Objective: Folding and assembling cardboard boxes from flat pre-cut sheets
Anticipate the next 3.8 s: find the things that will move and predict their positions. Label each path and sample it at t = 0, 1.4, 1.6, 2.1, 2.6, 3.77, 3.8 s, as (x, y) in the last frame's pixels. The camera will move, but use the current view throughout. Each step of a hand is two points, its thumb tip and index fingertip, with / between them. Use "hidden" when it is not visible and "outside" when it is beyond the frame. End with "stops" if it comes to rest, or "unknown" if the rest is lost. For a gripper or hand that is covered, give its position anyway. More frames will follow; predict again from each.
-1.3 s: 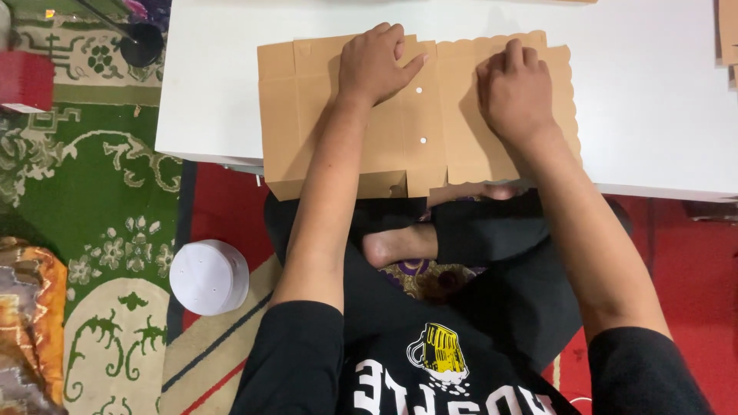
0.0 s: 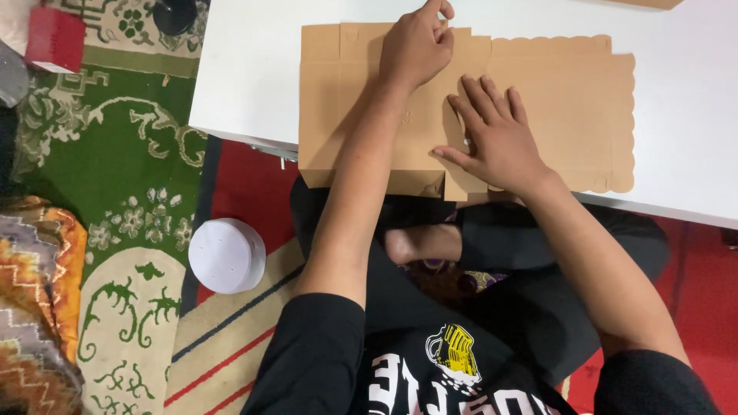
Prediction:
left hand: (443, 35)/(448, 24) (448, 31)/(449, 35) (445, 30)/(447, 36) (442, 28)/(444, 36) (442, 44)/(436, 6) (397, 44)/(378, 14) (395, 44)/(375, 14)
right hand: (436, 153)/(452, 97) (436, 70)/(463, 50) (444, 49)/(464, 43) (455, 50)/(463, 41) (448, 48)/(467, 40) (466, 40)/(474, 36) (465, 40)/(474, 37)

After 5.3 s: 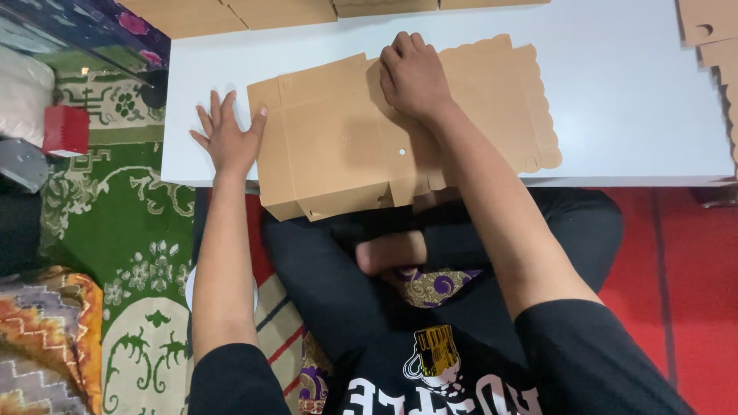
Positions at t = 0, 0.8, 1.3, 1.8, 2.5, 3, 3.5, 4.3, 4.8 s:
flat brown pre-cut cardboard box sheet with scalloped edge: (398, 127) (400, 129) (438, 120) (468, 109) stops
left hand: (263, 111)/(234, 94) (291, 168)/(247, 121) (323, 132)/(262, 104) (356, 72)/(306, 54) (347, 89)/(311, 64) (340, 145)/(306, 115) (343, 142)/(306, 116) (353, 71)/(326, 47) unknown
right hand: (385, 68)/(392, 64) (383, 67)/(388, 66) (414, 71)/(427, 61) (438, 86)/(426, 63) (438, 82)/(425, 59) stops

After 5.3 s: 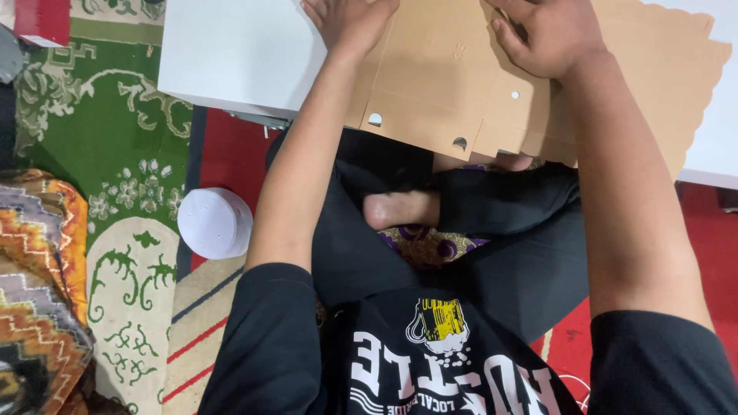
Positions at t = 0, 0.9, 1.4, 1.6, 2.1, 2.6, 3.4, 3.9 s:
left hand: outside (365, 86)/(340, 29) (370, 79)/(323, 21) (374, 63)/(330, 5) outside outside (368, 89)/(367, 45) (365, 71)/(344, 12)
right hand: (500, 21)/outside (501, 20)/(521, 25) (502, 21)/(515, 20) (502, 21)/outside stops

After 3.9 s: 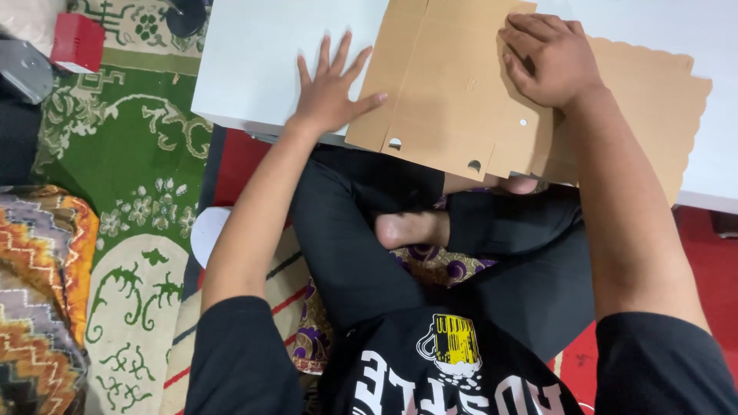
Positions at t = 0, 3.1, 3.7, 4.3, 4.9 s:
left hand: (387, 98)/(369, 48) (385, 112)/(362, 41) (402, 118)/(406, 84) (382, 141)/(383, 135) (401, 81)/(400, 74)
right hand: (508, 56)/(500, 31) (404, 51)/(426, 63) (413, 32)/(425, 28) stops

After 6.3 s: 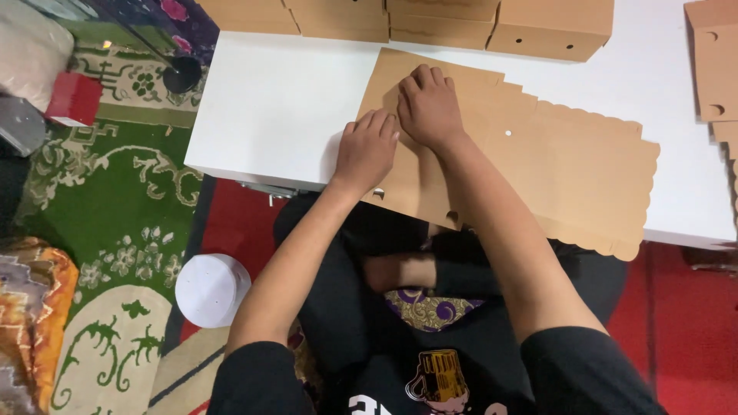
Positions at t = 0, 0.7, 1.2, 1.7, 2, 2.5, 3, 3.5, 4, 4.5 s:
left hand: (397, 134)/(393, 123) (379, 194)/(375, 178) (401, 130)/(399, 109) (392, 151)/(388, 128) (383, 184)/(381, 162) (387, 176)/(381, 154) (396, 175)/(385, 149) (394, 200)/(379, 175) (395, 199)/(380, 176) (386, 196)/(378, 179)
right hand: (402, 95)/(408, 90) (401, 98)/(406, 92) (403, 97)/(406, 90) (403, 97)/(403, 94) (401, 97)/(401, 93) (401, 97)/(402, 91) (401, 99)/(400, 91) (405, 107)/(402, 97) (480, 190)/(475, 160) (588, 191)/(591, 167)

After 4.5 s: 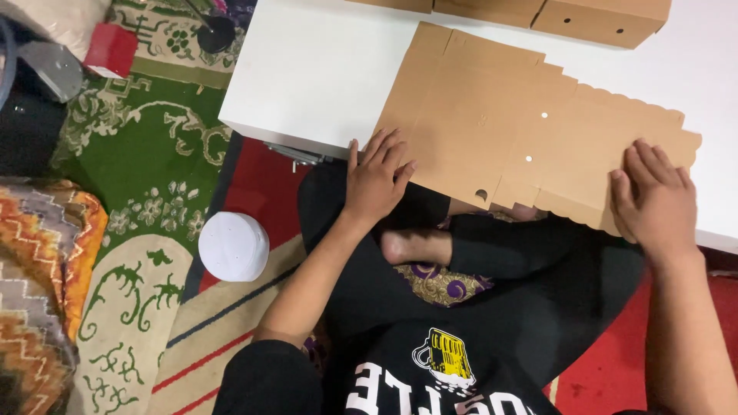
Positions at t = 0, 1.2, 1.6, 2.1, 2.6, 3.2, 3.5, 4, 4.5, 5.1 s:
left hand: (412, 164)/(406, 147) (438, 88)/(432, 70) (434, 89)/(432, 80) (437, 89)/(436, 69) (437, 91)/(435, 70) (433, 95)/(427, 76) (430, 104)/(425, 87) (422, 146)/(415, 136) (423, 119)/(411, 101) (431, 92)/(423, 73)
right hand: (618, 177)/(624, 153) (567, 167)/(584, 136) (543, 133)/(560, 106) (549, 129)/(560, 124) (533, 171)/(546, 164) (545, 117)/(556, 103) (543, 108)/(555, 90) stops

